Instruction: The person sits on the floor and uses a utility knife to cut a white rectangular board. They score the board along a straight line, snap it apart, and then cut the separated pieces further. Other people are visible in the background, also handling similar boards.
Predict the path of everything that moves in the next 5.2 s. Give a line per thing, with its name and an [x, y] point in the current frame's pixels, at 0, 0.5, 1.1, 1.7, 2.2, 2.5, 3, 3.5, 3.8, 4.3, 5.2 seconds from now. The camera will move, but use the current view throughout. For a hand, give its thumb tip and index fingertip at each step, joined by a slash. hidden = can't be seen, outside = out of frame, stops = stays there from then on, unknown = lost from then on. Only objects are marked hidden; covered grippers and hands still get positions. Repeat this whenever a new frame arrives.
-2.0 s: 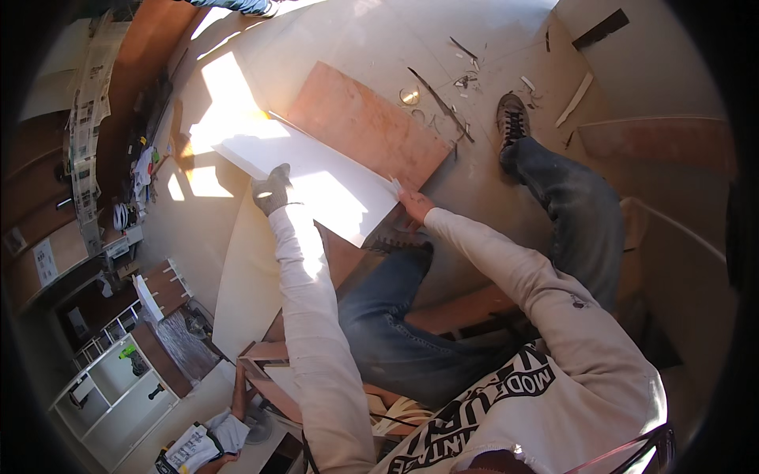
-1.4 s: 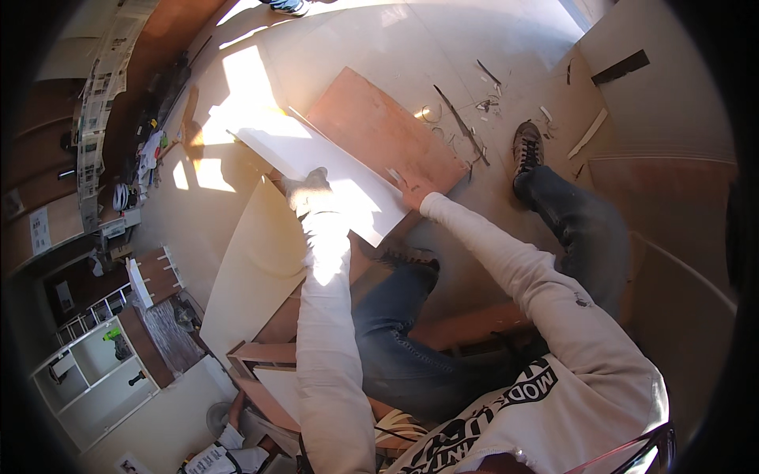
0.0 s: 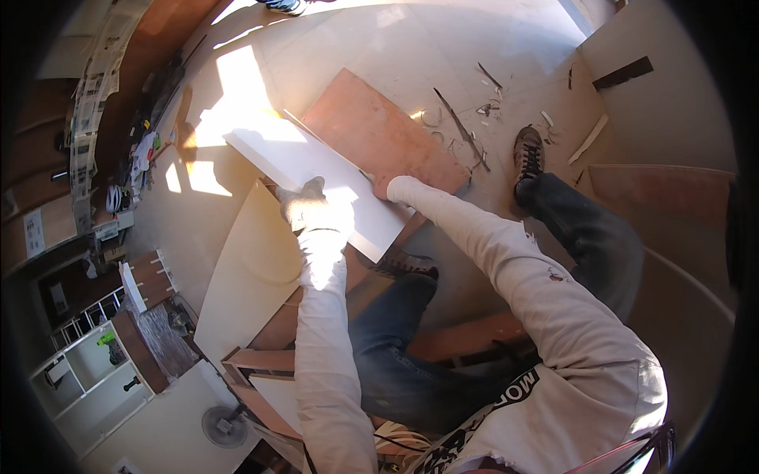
white rectangular board: [318, 180] [323, 181] [328, 183] [330, 182] [320, 181] [316, 184] [315, 187] [327, 185] [333, 184] [322, 183] [321, 185]
utility knife: [369, 178] [396, 198] [417, 214] [431, 226] [384, 178] [343, 158] [355, 168] [405, 205] [429, 222] [395, 186] [356, 169]
left hand: [317, 179]/[313, 184] [319, 198]/[322, 197] [316, 207]/[320, 209] [320, 210]/[321, 210] [326, 181]/[317, 182] [331, 184]/[319, 183] [320, 181]/[306, 182] [324, 187]/[319, 189] [319, 194]/[312, 191] [312, 187]/[293, 182] [320, 179]/[291, 176]
right hand: [374, 180]/[380, 183] [402, 203]/[406, 206] [421, 222]/[426, 228] [433, 235]/[438, 240] [387, 179]/[388, 180] [349, 170]/[349, 166] [369, 185]/[366, 177] [420, 224]/[415, 211] [431, 235]/[436, 234] [398, 189]/[398, 194] [367, 183]/[369, 179]

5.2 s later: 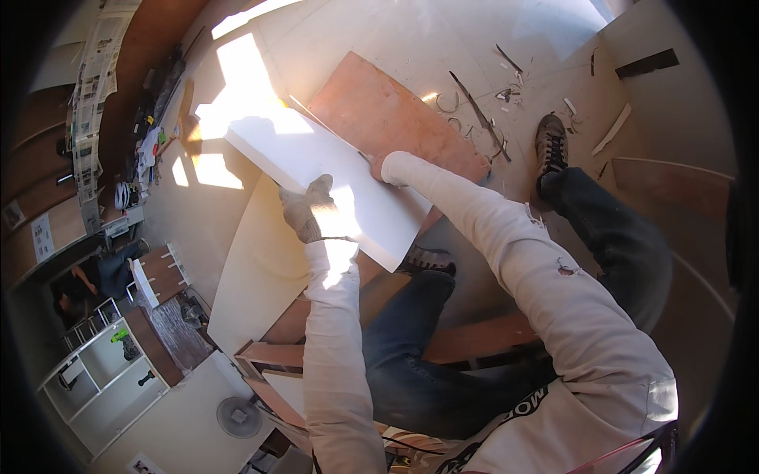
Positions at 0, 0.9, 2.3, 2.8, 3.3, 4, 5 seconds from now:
utility knife: [369, 159] [353, 147] [418, 198] [435, 212] [445, 220] [471, 181] [478, 106]
thin white trimmed strip: [323, 123] [323, 123] [323, 123] [323, 123] [323, 123] [323, 123] [421, 132]
left hand: [329, 177]/[297, 173] [326, 180]/[294, 172] [314, 179]/[291, 178] [309, 178]/[290, 172] [307, 173]/[289, 169] [325, 173]/[318, 170] [310, 173]/[301, 170]
right hand: [381, 174]/[383, 170] [370, 163]/[367, 159] [421, 205]/[427, 212] [440, 228]/[442, 221] [448, 231]/[455, 236] [472, 207]/[485, 195] [472, 118]/[479, 125]

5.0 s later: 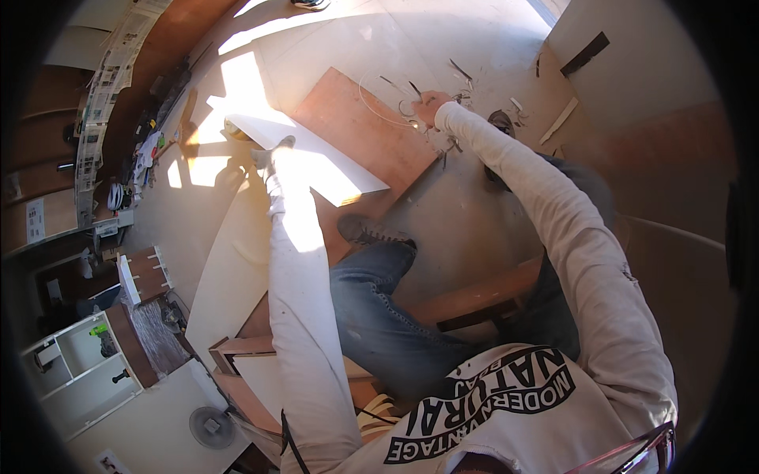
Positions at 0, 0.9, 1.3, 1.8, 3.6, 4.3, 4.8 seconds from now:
white rectangular board: [302, 154] [293, 160] [297, 160] [271, 162] [467, 264] [491, 257] [495, 265]
utility knife: [421, 96] [452, 80] [446, 80] [415, 68] [563, 179] [587, 187] [607, 229]
left hand: [290, 148]/[283, 148] [263, 163]/[259, 165] [264, 153]/[260, 157] [202, 254]/[213, 223] [344, 376]/[364, 331] [408, 343]/[409, 283] [417, 340]/[416, 278]
right hand: [416, 105]/[424, 112] [457, 107]/[454, 102] [454, 110]/[451, 106] [403, 90]/[404, 97] [558, 221]/[546, 212] [585, 213]/[581, 197] [606, 241]/[602, 222]

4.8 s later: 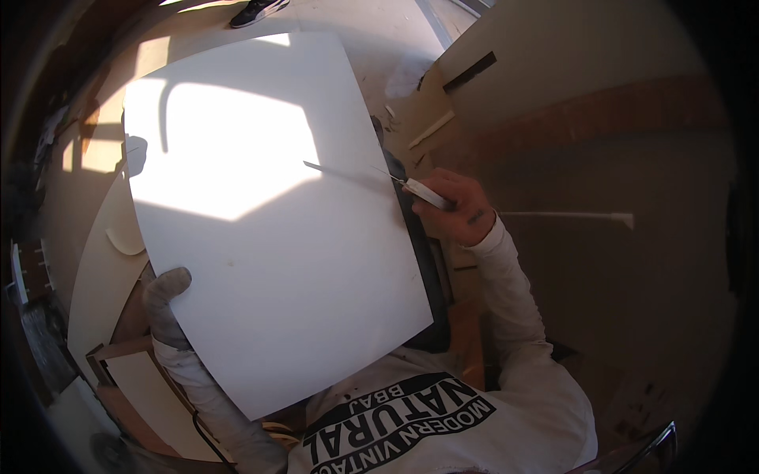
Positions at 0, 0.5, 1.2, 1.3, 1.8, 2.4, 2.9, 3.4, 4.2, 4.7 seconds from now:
white rectangular board: [273, 213] [278, 216] [298, 200] [299, 202] [286, 212] [287, 216] [297, 220] [282, 223] outside [211, 186]
utility knife: [423, 192] [405, 204] [422, 175] [421, 170] [446, 135] [437, 153] [423, 201] [468, 213] [449, 63] [354, 132]
left hand: [184, 274]/[201, 225] [182, 273]/[201, 225] [191, 274]/[205, 227] [190, 274]/[206, 228] [190, 269]/[211, 234] [183, 270]/[203, 229] [180, 271]/[199, 232] [176, 257]/[188, 223] unknown
right hand: [423, 205]/[417, 185] [415, 214]/[407, 196] [415, 196]/[406, 173] [414, 197]/[404, 174] [425, 154]/[413, 143] [419, 183]/[411, 178] [404, 246]/[409, 218] [440, 236]/[438, 230] [462, 38]/[409, 31] [348, 153]/[313, 146]

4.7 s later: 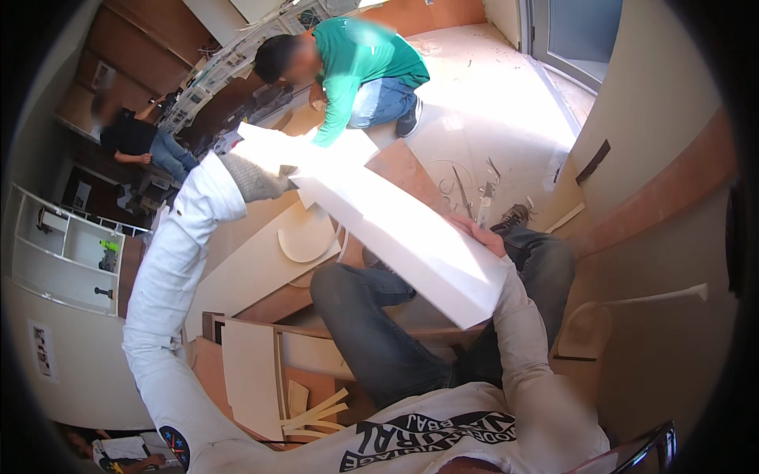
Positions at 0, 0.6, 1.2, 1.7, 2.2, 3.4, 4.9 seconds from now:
white rectangular board: [385, 225] [388, 237] [390, 233] [398, 228] [399, 214] [393, 221] [399, 198]
utility knife: [483, 213] [441, 255] [443, 256] [446, 267] [438, 230] [392, 197] [402, 198]
left hand: [299, 177]/[317, 169] [365, 208]/[379, 205] [382, 214]/[390, 209] [367, 198]/[370, 185] [358, 193]/[359, 188] [372, 201]/[370, 192] [386, 175]/[363, 153]
right hand: [476, 227]/[455, 219] [432, 262]/[434, 257] [434, 265]/[434, 260] [441, 270]/[442, 269] [432, 230]/[439, 233] [394, 197]/[394, 202] [404, 201]/[404, 211]

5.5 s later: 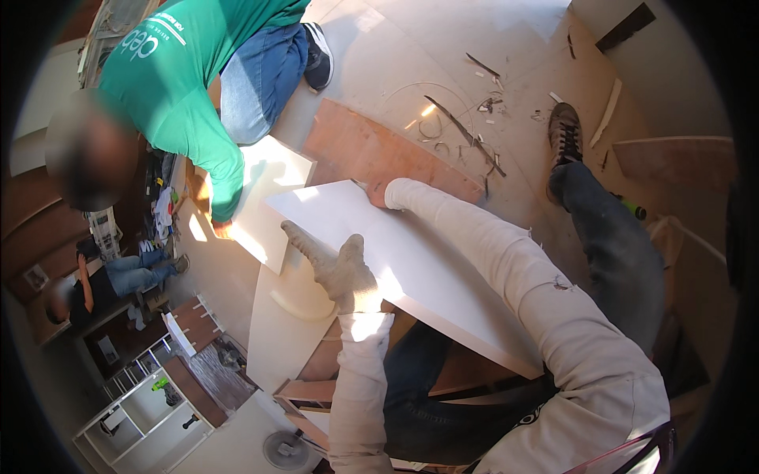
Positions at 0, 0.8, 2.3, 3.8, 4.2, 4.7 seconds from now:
utility knife: [363, 186] [370, 191] [379, 198] [386, 199] [460, 203] [495, 249]
left hand: [352, 245]/[288, 227] [354, 249]/[289, 235] [349, 247]/[288, 232] [350, 248]/[289, 231] [353, 243]/[290, 229] [365, 260]/[340, 255]
right hand: [372, 191]/[375, 193] [382, 196]/[386, 198] [389, 205]/[391, 204] [396, 204]/[398, 209] [462, 214]/[465, 221] [498, 249]/[496, 262]

